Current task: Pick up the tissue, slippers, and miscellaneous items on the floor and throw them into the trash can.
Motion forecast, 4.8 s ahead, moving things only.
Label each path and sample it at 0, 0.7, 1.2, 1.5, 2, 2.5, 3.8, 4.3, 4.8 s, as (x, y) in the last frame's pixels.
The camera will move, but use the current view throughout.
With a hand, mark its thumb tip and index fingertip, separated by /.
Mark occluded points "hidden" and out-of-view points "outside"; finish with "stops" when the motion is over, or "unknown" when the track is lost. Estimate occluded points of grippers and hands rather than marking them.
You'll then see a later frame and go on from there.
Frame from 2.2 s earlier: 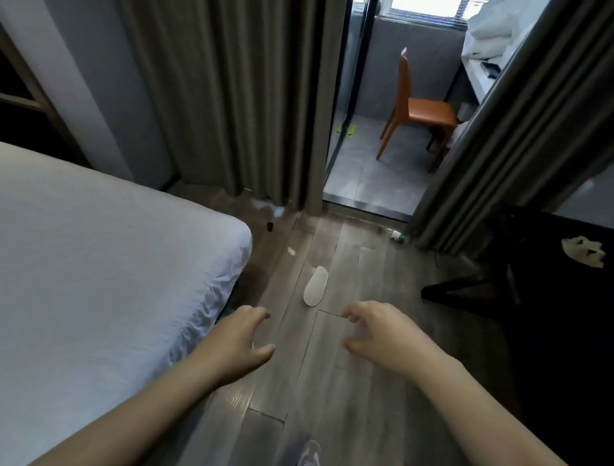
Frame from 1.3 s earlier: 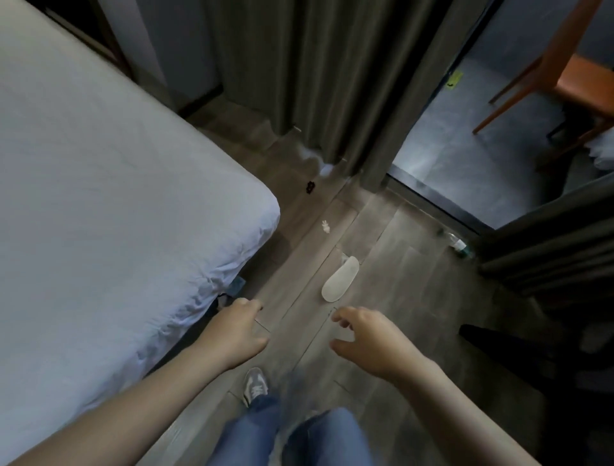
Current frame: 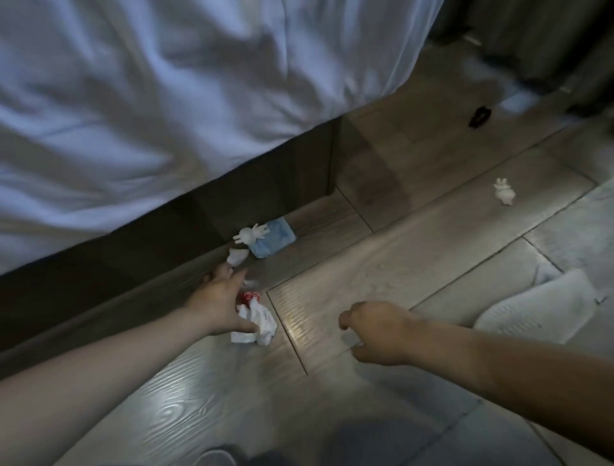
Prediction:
crumpled white tissue with blue wrapper and small litter: (255, 319) (264, 285) (269, 280) (272, 278) (275, 274) (276, 273) (374, 300) (378, 301) (364, 295)
white disposable slipper: (539, 312) (539, 312) (539, 312) (539, 312) (539, 312) (539, 312) (534, 319) (520, 303) (469, 273)
left hand: (260, 328)/(249, 265) (264, 288)/(249, 230) (272, 285)/(276, 226) (273, 283)/(274, 239) (275, 282)/(271, 225) (274, 284)/(282, 218) (364, 303)/(366, 293) (369, 304)/(370, 295) (363, 302)/(355, 291)
right hand: (347, 343)/(339, 319) (346, 341)/(338, 316) (352, 345)/(344, 320) (359, 339)/(352, 314) (376, 337)/(369, 314) (393, 329)/(386, 305) (476, 318)/(559, 315) (464, 321)/(546, 301) (436, 313)/(490, 268)

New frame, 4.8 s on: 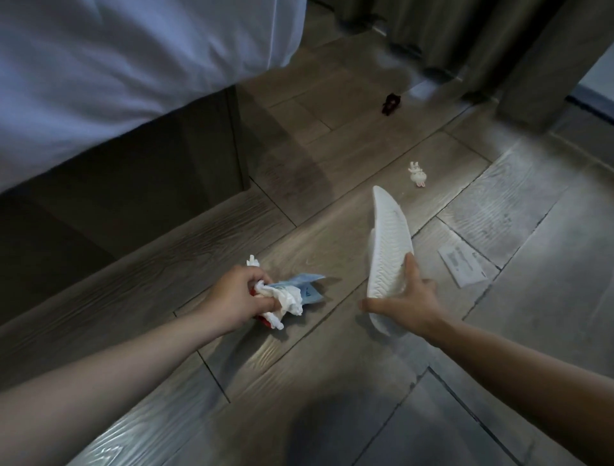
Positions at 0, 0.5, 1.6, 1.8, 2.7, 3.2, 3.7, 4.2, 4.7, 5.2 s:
crumpled white tissue with blue wrapper and small litter: (284, 298) (268, 343) hidden hidden hidden hidden hidden hidden hidden hidden
white disposable slipper: (390, 258) (387, 293) hidden hidden hidden hidden hidden hidden hidden hidden
left hand: (282, 306)/(275, 295) (263, 357)/(259, 342) unknown
right hand: (360, 305)/(408, 250) (358, 374)/(406, 305) unknown

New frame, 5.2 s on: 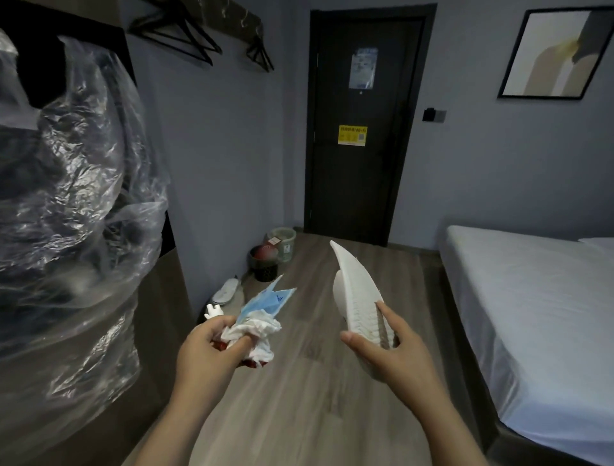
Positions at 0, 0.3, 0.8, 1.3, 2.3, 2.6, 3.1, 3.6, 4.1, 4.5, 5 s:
crumpled white tissue with blue wrapper and small litter: (254, 325) (275, 271) (260, 215) (262, 197) (249, 180) (250, 182) (254, 202) (256, 226) (257, 232) (265, 224) (282, 221)
white disposable slipper: (360, 306) (347, 264) (309, 213) (300, 197) (276, 189) (273, 192) (271, 215) (266, 242) (267, 248) stops
left hand: (253, 337)/(255, 332) (277, 278)/(277, 276) (260, 219)/(259, 216) (261, 200)/(261, 199) (249, 182)/(249, 179) (251, 182)/(249, 183) (255, 203)/(253, 201) (256, 227)/(256, 226) (257, 233)/(257, 232) (265, 224)/(263, 226) (280, 220)/(278, 222)
right hand: (346, 334)/(379, 291) (339, 276)/(359, 256) (303, 214)/(317, 205) (298, 191)/(305, 190) (276, 178)/(279, 182) (274, 182)/(276, 184) (269, 200)/(273, 207) (263, 227)/(270, 235) (272, 236)/(275, 236) (281, 226)/(282, 228) (295, 224)/(296, 225)

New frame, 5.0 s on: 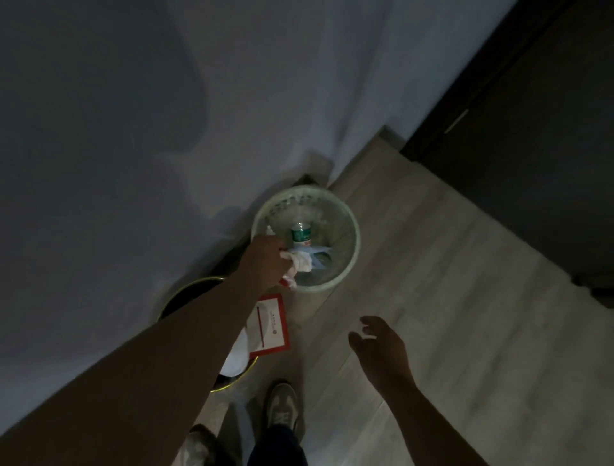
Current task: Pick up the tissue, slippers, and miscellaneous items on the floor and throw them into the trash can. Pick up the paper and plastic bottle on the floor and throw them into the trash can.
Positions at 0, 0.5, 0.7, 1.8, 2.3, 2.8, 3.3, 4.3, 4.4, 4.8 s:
crumpled white tissue with blue wrapper and small litter: (299, 261) (211, 325) (207, 334) hidden hidden hidden hidden hidden hidden hidden
left hand: (292, 258)/(284, 254) (201, 324)/(197, 318) (193, 346)/(196, 333) outside unknown
right hand: (350, 332)/(358, 317) (304, 338)/(314, 320) (284, 344)/(295, 326) outside/(181, 386) unknown

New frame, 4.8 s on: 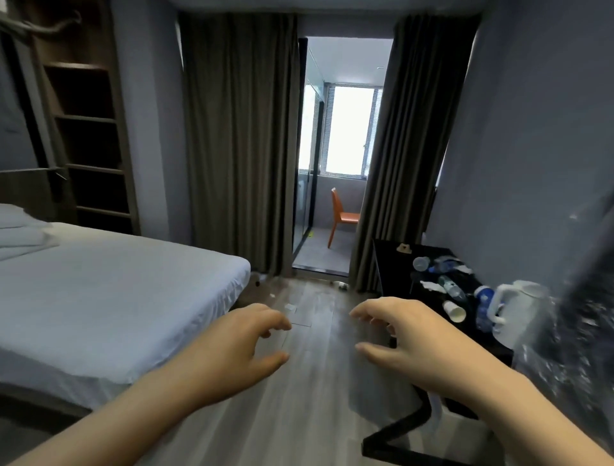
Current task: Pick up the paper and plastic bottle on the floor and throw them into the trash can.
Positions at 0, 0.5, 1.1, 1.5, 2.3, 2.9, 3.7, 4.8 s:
left hand: (293, 353)/(299, 324) (275, 260)/(279, 250) (292, 227)/(293, 222) (286, 221)/(287, 218) (291, 213)/(291, 213) (292, 219)/(292, 220) (291, 265)/(291, 265) (289, 304)/(289, 302)
right hand: (353, 346)/(344, 314) (307, 257)/(305, 246) (316, 227)/(314, 223) (307, 222)/(305, 219) (309, 216)/(308, 215) (307, 220)/(307, 221) (303, 261)/(303, 262) (301, 295)/(299, 294)

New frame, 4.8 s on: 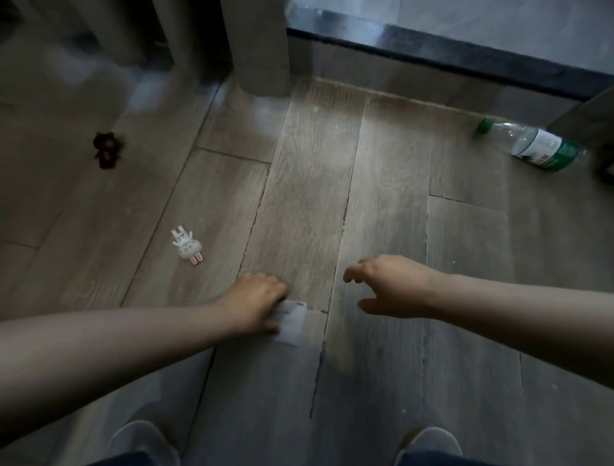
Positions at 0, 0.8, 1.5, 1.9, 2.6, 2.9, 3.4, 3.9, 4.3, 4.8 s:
small white paper packet: (289, 322) (203, 253) (175, 217) (117, 156) (217, 179) (295, 186) (389, 178) (388, 186) (389, 185) (368, 188)
small dark brown bear toy: (107, 150) (107, 150) (107, 150) (98, 137) (226, 160) (301, 166) (395, 159) (392, 166) (396, 165) (374, 169)
clear plastic bottle with green cap: (535, 146) (535, 146) (535, 146) (535, 146) (535, 146) (535, 146) (535, 146) (523, 162) (513, 185) (466, 200)
left hand: (281, 324)/(280, 297) (205, 263)/(189, 243) (180, 224)/(162, 209) (123, 157)/(95, 143) (226, 183)/(219, 170) (306, 191)/(299, 178) (401, 184)/(394, 170) (399, 190)/(392, 176) (401, 189)/(397, 174) (379, 195)/(376, 179)
right hand: (353, 296)/(338, 270) (311, 282)/(296, 258) (279, 262)/(267, 243) (248, 238)/(238, 223) (308, 211)/(302, 189) (406, 197)/(403, 177) (509, 169)/(537, 135) (516, 171)/(543, 145) (506, 203)/(534, 150) (458, 205)/(471, 186)

